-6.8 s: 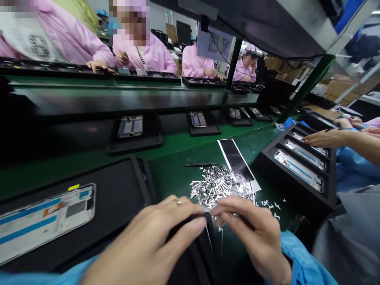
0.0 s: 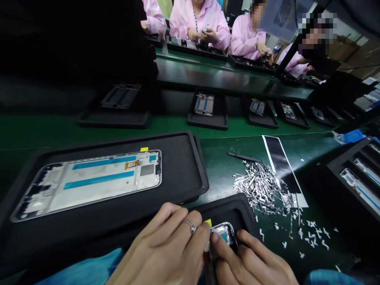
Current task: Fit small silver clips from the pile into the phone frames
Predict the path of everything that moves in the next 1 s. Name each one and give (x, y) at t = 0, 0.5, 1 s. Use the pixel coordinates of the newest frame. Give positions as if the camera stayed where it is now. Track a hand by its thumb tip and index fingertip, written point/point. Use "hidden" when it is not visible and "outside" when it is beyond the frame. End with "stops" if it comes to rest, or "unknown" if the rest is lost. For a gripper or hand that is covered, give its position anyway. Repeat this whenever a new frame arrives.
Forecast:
left hand: (191, 234)/(202, 252) (190, 255)/(214, 234) unknown

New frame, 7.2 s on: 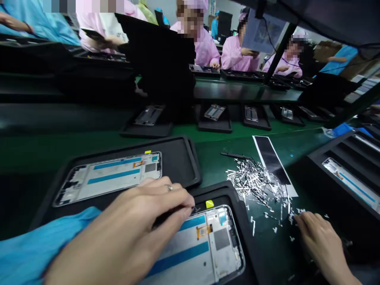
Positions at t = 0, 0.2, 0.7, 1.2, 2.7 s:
left hand: (185, 210)/(191, 208) (200, 206)/(198, 224) (208, 204)/(206, 220) (205, 213)/(206, 224) unknown
right hand: (298, 218)/(301, 228) (299, 214)/(294, 209) (241, 234)/(226, 242) (232, 236)/(219, 240) (227, 227)/(215, 231)

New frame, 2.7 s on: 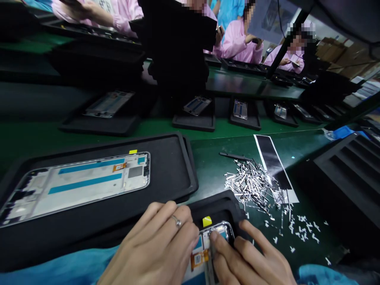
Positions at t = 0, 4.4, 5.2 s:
right hand: (231, 259)/(213, 254) (279, 202)/(277, 210) (286, 197)/(282, 206)

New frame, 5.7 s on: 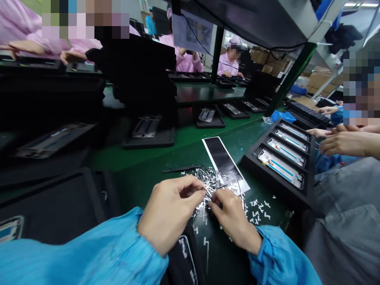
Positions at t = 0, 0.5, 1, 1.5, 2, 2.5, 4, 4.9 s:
small silver clip: (207, 198) (218, 219) (228, 234) (122, 255) hidden hidden hidden hidden
left hand: (209, 189)/(206, 198) (217, 220)/(219, 231) (225, 240)/(227, 256) outside unknown
right hand: (213, 200)/(214, 207) (220, 221)/(220, 233) (231, 228)/(231, 242) (248, 214)/(249, 222) unknown

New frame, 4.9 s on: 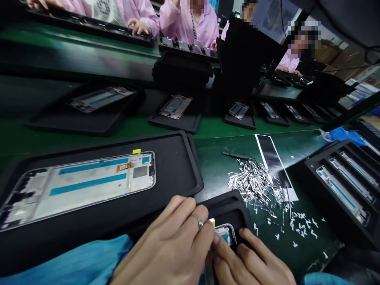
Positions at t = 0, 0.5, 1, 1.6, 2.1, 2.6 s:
left hand: (204, 231)/(209, 236) (201, 241)/(214, 230) (184, 236)/(199, 236) (182, 232)/(186, 239) (183, 228)/(188, 218) (174, 231)/(183, 236)
right hand: (234, 262)/(217, 260) (234, 266)/(214, 261) (235, 254)/(216, 257) (224, 259)/(211, 257) (220, 261)/(211, 256) unknown

